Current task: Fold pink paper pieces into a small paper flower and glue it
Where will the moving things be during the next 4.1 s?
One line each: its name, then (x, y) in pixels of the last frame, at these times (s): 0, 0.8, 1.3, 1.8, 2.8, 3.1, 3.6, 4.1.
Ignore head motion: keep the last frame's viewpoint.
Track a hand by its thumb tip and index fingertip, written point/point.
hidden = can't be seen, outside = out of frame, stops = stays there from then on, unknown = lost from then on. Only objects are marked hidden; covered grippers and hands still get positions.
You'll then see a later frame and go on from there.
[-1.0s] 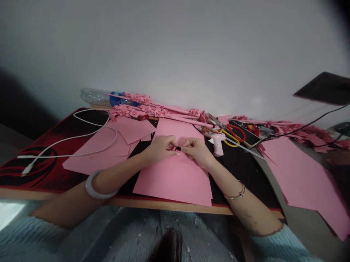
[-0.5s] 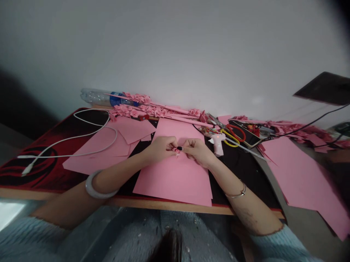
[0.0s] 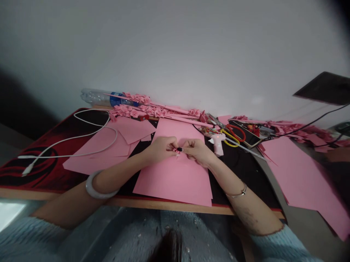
small pink paper flower: (178, 151) (178, 151) (178, 150) (179, 147) (173, 137) stops
pale pink hot glue gun: (216, 140) (216, 140) (216, 140) (216, 140) (215, 139) (216, 140) (216, 139) (221, 131)
left hand: (178, 154)/(177, 151) (177, 154)/(178, 151) (178, 154)/(178, 152) (181, 152)/(177, 146) (173, 135)/(175, 134) (176, 138)/(177, 135) stops
right hand: (180, 149)/(185, 152) (180, 151)/(184, 151) (180, 151)/(185, 153) (186, 140)/(190, 145) (217, 139)/(225, 142) (214, 140)/(220, 148) (214, 140)/(221, 147) (220, 135)/(219, 135)

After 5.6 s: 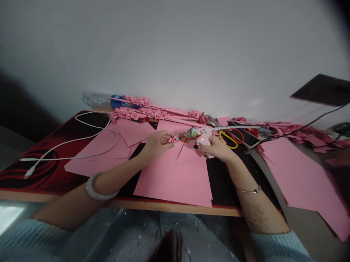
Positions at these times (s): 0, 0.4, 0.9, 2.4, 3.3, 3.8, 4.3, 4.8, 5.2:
small pink paper flower: (172, 139) (172, 139) (171, 138) (171, 137) (170, 136) (172, 140) (176, 145) (177, 148) (177, 149)
pale pink hot glue gun: (200, 138) (199, 137) (198, 137) (199, 138) (202, 138) (204, 142) (209, 143) stops
left hand: (176, 144)/(175, 138) (175, 144)/(174, 137) (174, 143)/(173, 138) (176, 142)/(171, 138) (174, 140)/(172, 136) (176, 143)/(174, 139) (179, 148)/(177, 144) (181, 153)/(179, 148) (180, 153)/(179, 148)
right hand: (199, 148)/(199, 150) (198, 147)/(200, 151) (196, 148)/(195, 147) (194, 145)/(191, 141) (206, 145)/(203, 137) (213, 148)/(207, 137) (191, 148)/(188, 141) (184, 150)/(182, 148) (184, 150)/(181, 146)

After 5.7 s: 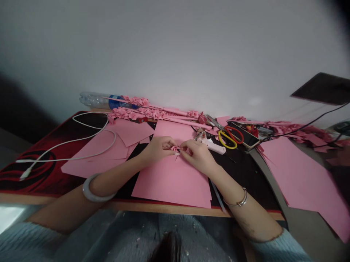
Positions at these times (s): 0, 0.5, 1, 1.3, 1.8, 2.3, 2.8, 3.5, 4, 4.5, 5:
left hand: (179, 153)/(177, 149) (178, 154)/(177, 150) (179, 154)/(178, 149) (176, 138)/(178, 143) (178, 142)/(176, 150) (178, 143)/(177, 152) (178, 143)/(176, 152) (179, 143)/(175, 152) (179, 145)/(176, 153) (180, 149)/(180, 147) (178, 145)/(180, 142)
right hand: (182, 150)/(181, 149) (181, 151)/(179, 151) (182, 151)/(182, 154) (184, 150)/(185, 152) (184, 149)/(185, 151) (185, 150)/(184, 152) (184, 150)/(185, 153) (184, 151)/(185, 153) (183, 150)/(185, 153) (184, 147)/(183, 147) (187, 144)/(185, 142)

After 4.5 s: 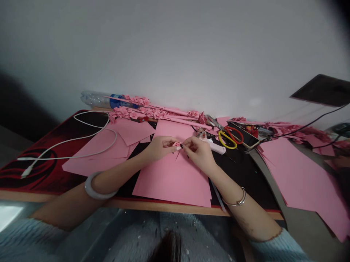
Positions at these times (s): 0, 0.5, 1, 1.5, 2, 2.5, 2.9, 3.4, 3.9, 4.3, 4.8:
left hand: (180, 148)/(180, 146) (179, 145)/(181, 141) (178, 143)/(179, 141) (182, 149)/(181, 146) (183, 153)/(179, 148) (183, 154)/(177, 150) (182, 153)/(178, 151) (181, 154)/(178, 151) (179, 155)/(177, 154) (182, 154)/(178, 149) (181, 144)/(181, 141)
right hand: (185, 147)/(184, 146) (188, 143)/(185, 141) (187, 142)/(186, 141) (184, 143)/(185, 145) (182, 145)/(185, 148) (182, 146)/(187, 149) (183, 147)/(189, 150) (182, 148)/(184, 150) (180, 149)/(187, 151) (187, 142)/(195, 147) (183, 145)/(185, 143)

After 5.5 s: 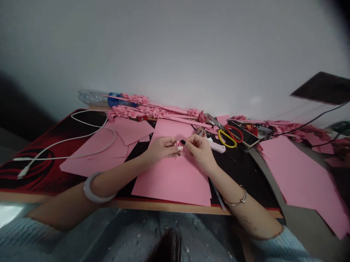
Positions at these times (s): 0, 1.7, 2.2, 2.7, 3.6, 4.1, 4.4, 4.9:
small pink paper flower: (179, 146) hidden (148, 127) stops
small pink paper square: hidden (173, 148) (175, 148) (183, 140) (181, 135) stops
right hand: (184, 141)/(187, 145) (195, 134)/(193, 142) unknown

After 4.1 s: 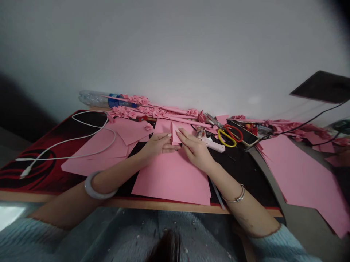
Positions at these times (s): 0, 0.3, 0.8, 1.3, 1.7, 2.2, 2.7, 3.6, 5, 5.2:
small pink paper square: (179, 134) (180, 133) (180, 135) (178, 134) (176, 134) (176, 134) (176, 134) (176, 134) (181, 148) (182, 147)
left hand: (174, 136)/(174, 139) (173, 136)/(171, 141) (177, 143)/(177, 142) (177, 143)/(178, 144) (177, 145)/(181, 140) (175, 146)/(183, 140) (174, 147)/(179, 140) (174, 144)/(177, 140) (179, 156)/(185, 147) (179, 154)/(186, 145)
right hand: (185, 145)/(176, 131) (186, 144)/(177, 132) (193, 136)/(191, 124) (193, 140)/(185, 128) (188, 144)/(176, 136) (188, 145)/(175, 138) (188, 145)/(175, 139) (187, 146)/(175, 139) (183, 146)/(194, 151) (184, 144)/(196, 151)

